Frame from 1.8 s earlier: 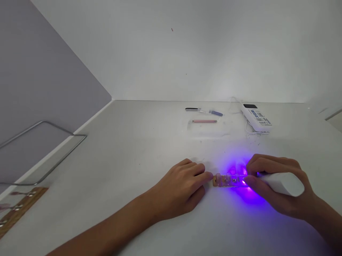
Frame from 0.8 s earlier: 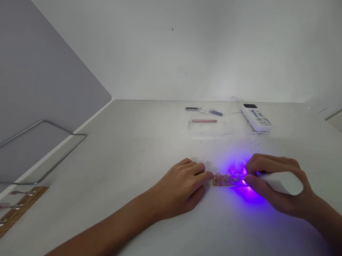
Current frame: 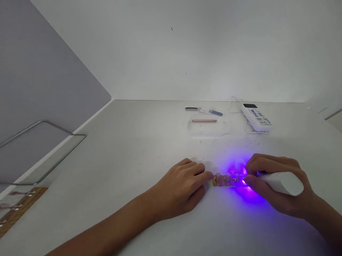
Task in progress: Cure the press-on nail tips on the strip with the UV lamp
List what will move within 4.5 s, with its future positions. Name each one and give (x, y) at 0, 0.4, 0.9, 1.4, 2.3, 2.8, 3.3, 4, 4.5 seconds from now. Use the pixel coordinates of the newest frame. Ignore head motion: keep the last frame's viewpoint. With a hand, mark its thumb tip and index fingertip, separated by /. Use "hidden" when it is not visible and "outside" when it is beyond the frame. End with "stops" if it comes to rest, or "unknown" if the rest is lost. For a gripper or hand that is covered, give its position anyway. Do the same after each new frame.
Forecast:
right hand: (245, 174)/(253, 186) (246, 175)/(255, 188) (245, 175)/(252, 186) (246, 175)/(253, 187) (246, 176)/(253, 187) (245, 176)/(253, 187) (245, 175)/(255, 187) (246, 177)/(258, 189) (246, 177)/(259, 191)

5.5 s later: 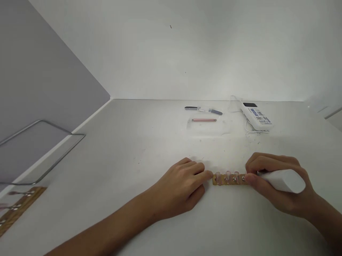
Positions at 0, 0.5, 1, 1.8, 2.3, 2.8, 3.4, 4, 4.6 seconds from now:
white handheld UV nail lamp: (276, 179) (281, 162) (276, 166) (272, 170) (273, 170) (273, 169) (289, 174) (278, 173) (278, 173)
right hand: (245, 173)/(256, 186) (251, 163)/(261, 167) (251, 167)/(258, 170) (243, 166)/(254, 179) (245, 163)/(252, 177) (244, 166)/(254, 179) (255, 164)/(263, 179) (247, 166)/(257, 181) (247, 164)/(256, 180)

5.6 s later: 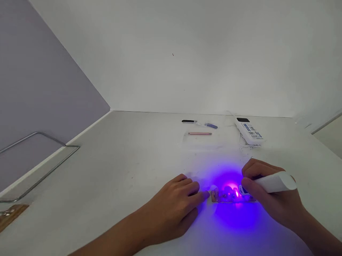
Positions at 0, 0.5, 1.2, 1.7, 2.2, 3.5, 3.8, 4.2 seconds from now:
left hand: (193, 200)/(206, 202) (193, 200)/(205, 203) (195, 199)/(205, 203) (197, 201)/(212, 198) (197, 202)/(214, 197) (195, 201)/(207, 201) stops
right hand: (242, 177)/(250, 193) (241, 176)/(250, 192) (238, 181)/(249, 194) (237, 180)/(247, 193) (238, 180)/(249, 194) (239, 190)/(246, 197) (240, 189)/(247, 198) (240, 183)/(249, 195)

